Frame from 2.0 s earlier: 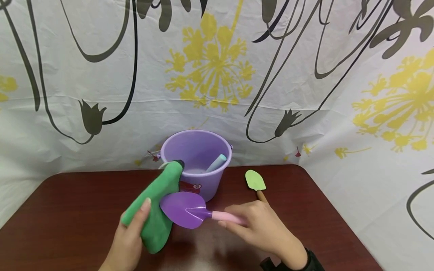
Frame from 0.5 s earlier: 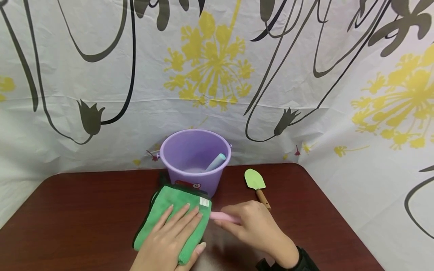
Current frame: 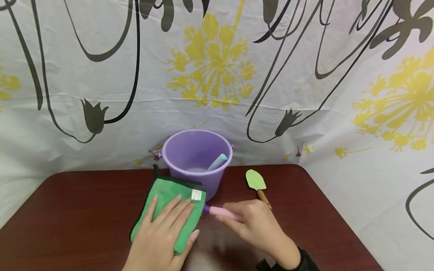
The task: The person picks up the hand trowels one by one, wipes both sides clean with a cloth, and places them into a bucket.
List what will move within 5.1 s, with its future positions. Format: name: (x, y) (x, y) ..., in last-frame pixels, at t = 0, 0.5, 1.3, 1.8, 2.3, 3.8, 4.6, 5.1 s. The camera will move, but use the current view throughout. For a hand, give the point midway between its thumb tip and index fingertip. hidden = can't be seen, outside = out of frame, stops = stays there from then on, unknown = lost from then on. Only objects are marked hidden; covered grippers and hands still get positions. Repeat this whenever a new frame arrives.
green cleaning cloth: (170, 213) (171, 201) (177, 211) (190, 227) (180, 220) (191, 225) (183, 217) (183, 215)
purple trowel with pink handle: (206, 209) (204, 205) (206, 207) (207, 209) (210, 213) (205, 198) (206, 203) (206, 205)
left hand: (198, 219) (183, 206) (197, 217) (217, 235) (206, 223) (214, 232) (203, 221) (197, 216)

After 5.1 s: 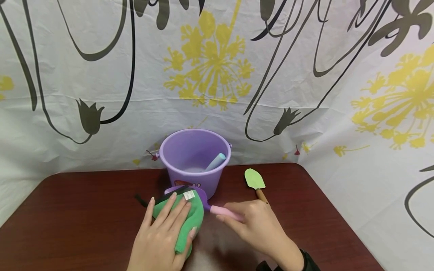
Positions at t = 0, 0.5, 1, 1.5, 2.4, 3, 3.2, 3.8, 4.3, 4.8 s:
green cleaning cloth: (180, 216) (172, 211) (177, 215) (189, 224) (175, 217) (163, 218) (162, 222) (166, 224) (171, 230) (174, 232)
purple trowel with pink handle: (203, 205) (201, 205) (203, 207) (201, 206) (200, 207) (201, 205) (203, 204) (216, 184) (210, 160) (203, 148)
left hand: (194, 217) (181, 208) (194, 219) (208, 230) (185, 210) (164, 195) (162, 199) (167, 199) (177, 205) (182, 210)
right hand: (222, 219) (225, 218) (225, 221) (223, 222) (222, 219) (223, 216) (224, 213) (240, 195) (235, 169) (223, 151)

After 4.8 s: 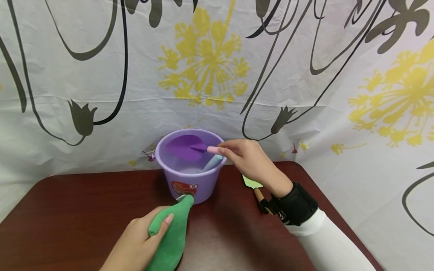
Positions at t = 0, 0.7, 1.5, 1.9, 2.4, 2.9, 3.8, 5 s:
purple trowel with pink handle: (199, 148) (189, 159) (193, 168) (194, 169) (200, 169) (201, 169) (207, 166) (207, 166)
left hand: (178, 213) (182, 218) (183, 220) (184, 221) (182, 224) (183, 226) (184, 229) (185, 225)
right hand: (219, 152) (203, 156) (198, 166) (198, 168) (201, 168) (201, 166) (226, 162) (262, 192)

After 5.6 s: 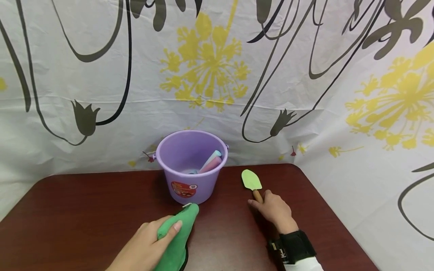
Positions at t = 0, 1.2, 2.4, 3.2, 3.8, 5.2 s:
green cleaning cloth: (176, 238) (174, 240) (174, 238) (180, 234) (181, 231) (181, 230)
light green trowel with wooden handle: (254, 187) (256, 187) (238, 173) (206, 196) (194, 208) (191, 216)
left hand: (185, 223) (181, 232) (180, 218) (161, 199) stops
right hand: (260, 204) (266, 200) (250, 185) (223, 208) (211, 219) (208, 229)

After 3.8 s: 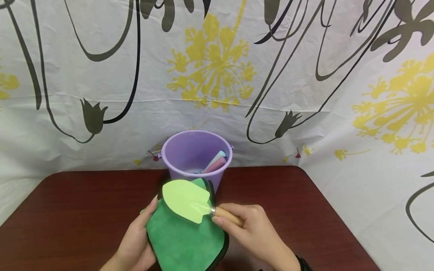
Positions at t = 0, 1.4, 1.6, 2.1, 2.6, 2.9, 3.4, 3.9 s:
green cleaning cloth: (186, 230) (186, 229) (184, 226) (177, 223) (169, 219) (166, 217) (172, 219) (180, 224)
light green trowel with wooden handle: (201, 207) (196, 215) (197, 213) (205, 208) (210, 205) (209, 204) (205, 205) (199, 211)
left hand: (167, 197) (166, 196) (165, 196) (157, 193) (146, 191) (143, 189) (149, 191) (162, 195)
right hand: (216, 219) (213, 229) (214, 226) (220, 220) (225, 216) (224, 217) (219, 217) (215, 226)

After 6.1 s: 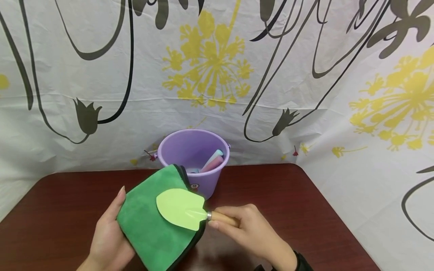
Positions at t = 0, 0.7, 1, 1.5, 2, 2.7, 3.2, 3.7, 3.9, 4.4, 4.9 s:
green cleaning cloth: (160, 218) (160, 217) (162, 218) (180, 228) (185, 231) (173, 226) (163, 223) (158, 220) (156, 220) (163, 220) (170, 223)
light green trowel with wooden handle: (196, 213) (201, 208) (200, 208) (196, 213) (193, 215) (198, 209) (203, 205) (206, 202) stops
left hand: (138, 189) (137, 189) (141, 191) (163, 196) (162, 198) (151, 197) (140, 193) unknown
right hand: (214, 227) (216, 221) (215, 221) (212, 226) (211, 227) (212, 219) (216, 215) stops

